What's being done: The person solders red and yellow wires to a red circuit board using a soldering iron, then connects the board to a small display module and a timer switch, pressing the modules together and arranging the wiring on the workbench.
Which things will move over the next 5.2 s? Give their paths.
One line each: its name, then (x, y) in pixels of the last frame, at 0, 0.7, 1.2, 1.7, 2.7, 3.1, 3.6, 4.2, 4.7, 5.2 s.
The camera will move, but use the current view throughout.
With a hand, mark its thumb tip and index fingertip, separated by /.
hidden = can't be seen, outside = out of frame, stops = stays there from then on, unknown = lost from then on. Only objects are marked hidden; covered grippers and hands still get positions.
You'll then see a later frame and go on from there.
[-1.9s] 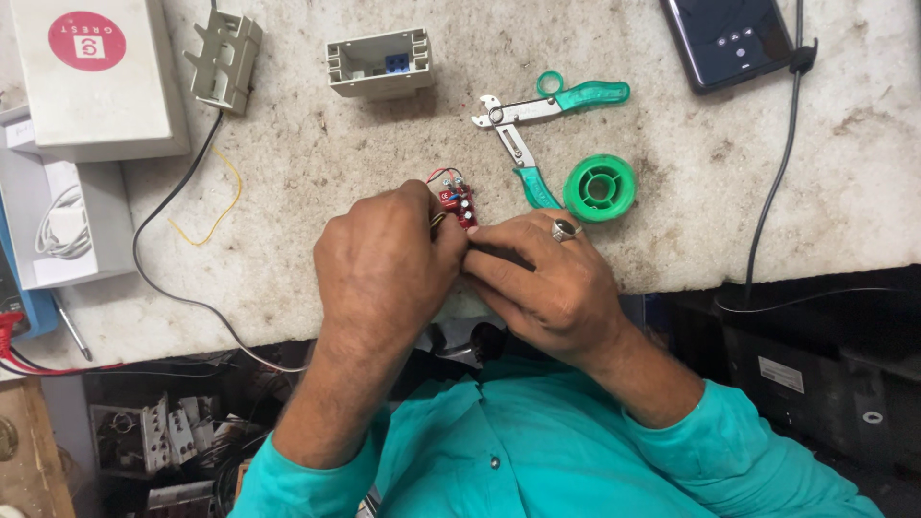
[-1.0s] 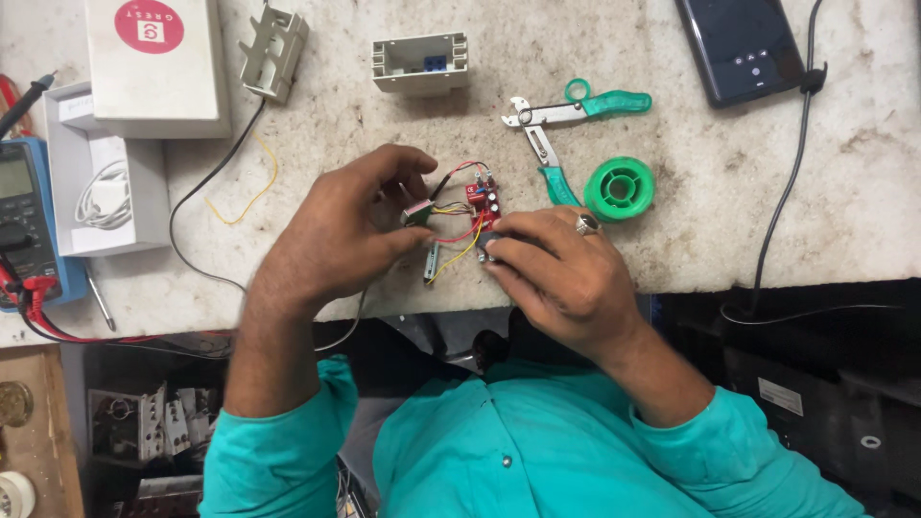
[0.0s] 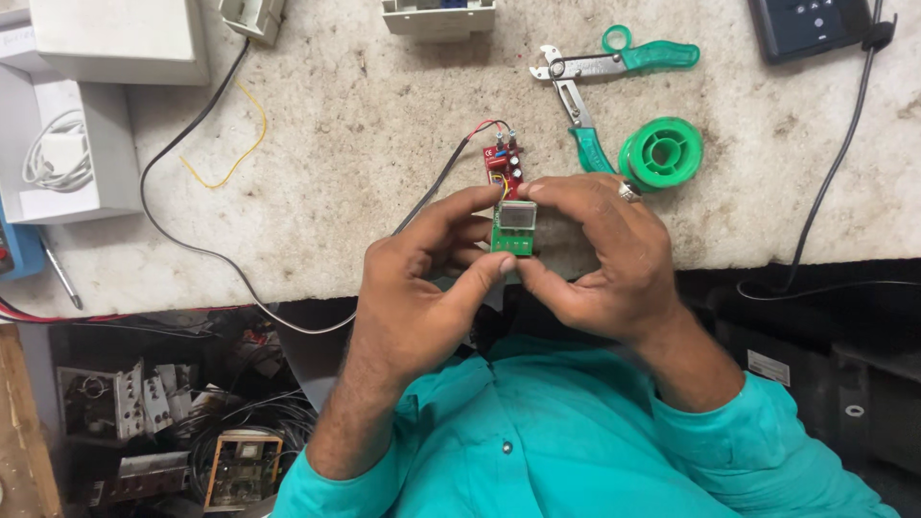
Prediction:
off-white timer switch housing: (437, 17) (437, 17) (437, 17) (463, 18) (323, 59) (321, 67) (391, 89) (399, 77) (414, 73) (274, 78)
blue rubber button pad: (452, 3) hidden hidden (453, 10) hidden hidden (402, 78) (410, 75) (416, 73) (357, 71)
left hand: (504, 263)/(496, 191) (477, 253)/(454, 188) (423, 111)/(394, 62) (452, 47)/outside (278, 61)/(313, 6) (282, 70)/(320, 0) (412, 110)/(359, 42) (431, 102)/(413, 79) (435, 106)/(400, 81) (249, 102)/(287, 42)

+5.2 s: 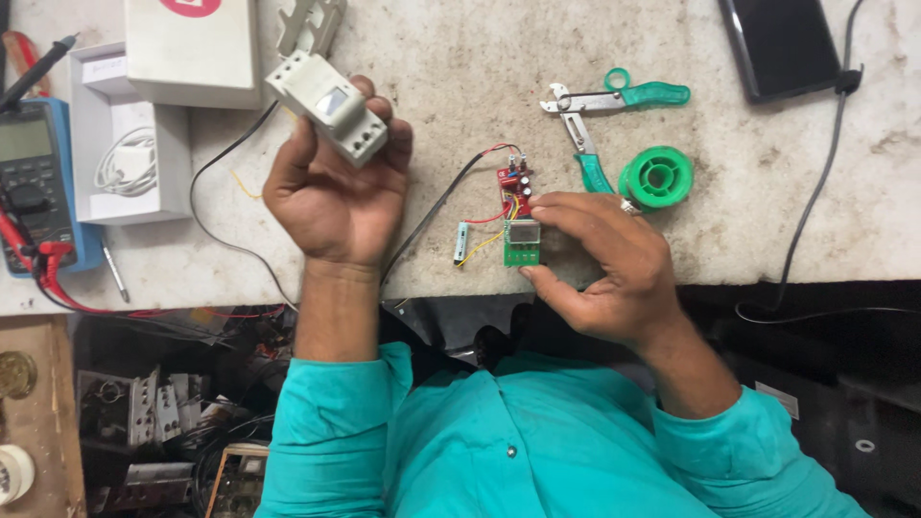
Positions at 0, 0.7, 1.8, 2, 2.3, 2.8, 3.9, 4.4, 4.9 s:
off-white timer switch housing: (328, 108) (391, 101) stops
blue rubber button pad: (394, 104) (317, 101) (511, 266) (517, 257) (523, 259) (504, 276) (544, 255) stops
left hand: (299, 128)/(335, 79) (397, 106)/(338, 58) (509, 281)/(503, 250) (509, 278)/(501, 242) (515, 280)/(501, 253) (501, 286)/(505, 261) (524, 268)/(524, 242) (526, 269)/(513, 244) (407, 137)/(386, 81)
right hand: (532, 267)/(541, 213) (533, 268)/(542, 215) (543, 266)/(544, 199) (550, 265)/(549, 202) (552, 269)/(552, 204) stops

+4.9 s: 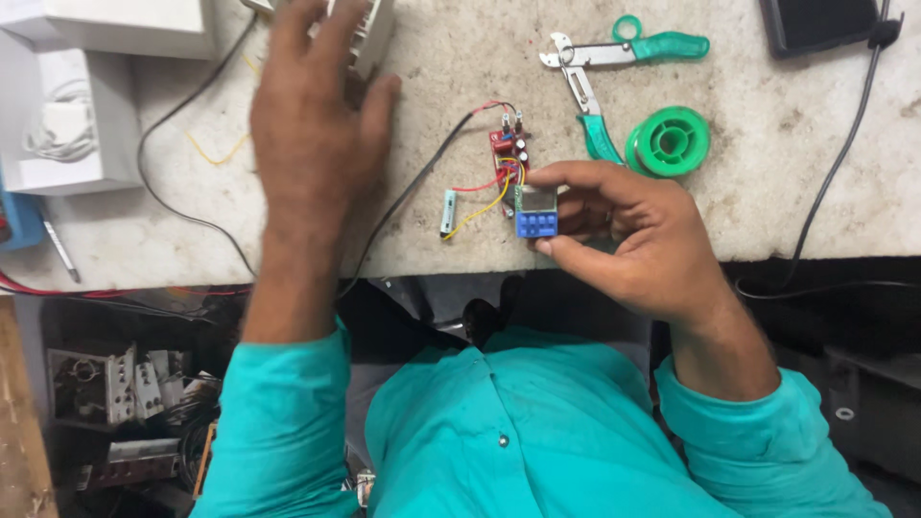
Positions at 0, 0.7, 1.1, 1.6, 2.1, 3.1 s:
off-white timer switch housing: (368, 36) (368, 106) (384, 83) (391, 101) (383, 112) (410, 137)
left hand: (387, 91)/(359, 20) (340, 114)/(332, 88) (406, 85)/(363, 50) (400, 117)/(364, 75) (397, 142)/(359, 80) (388, 129)/(391, 99)

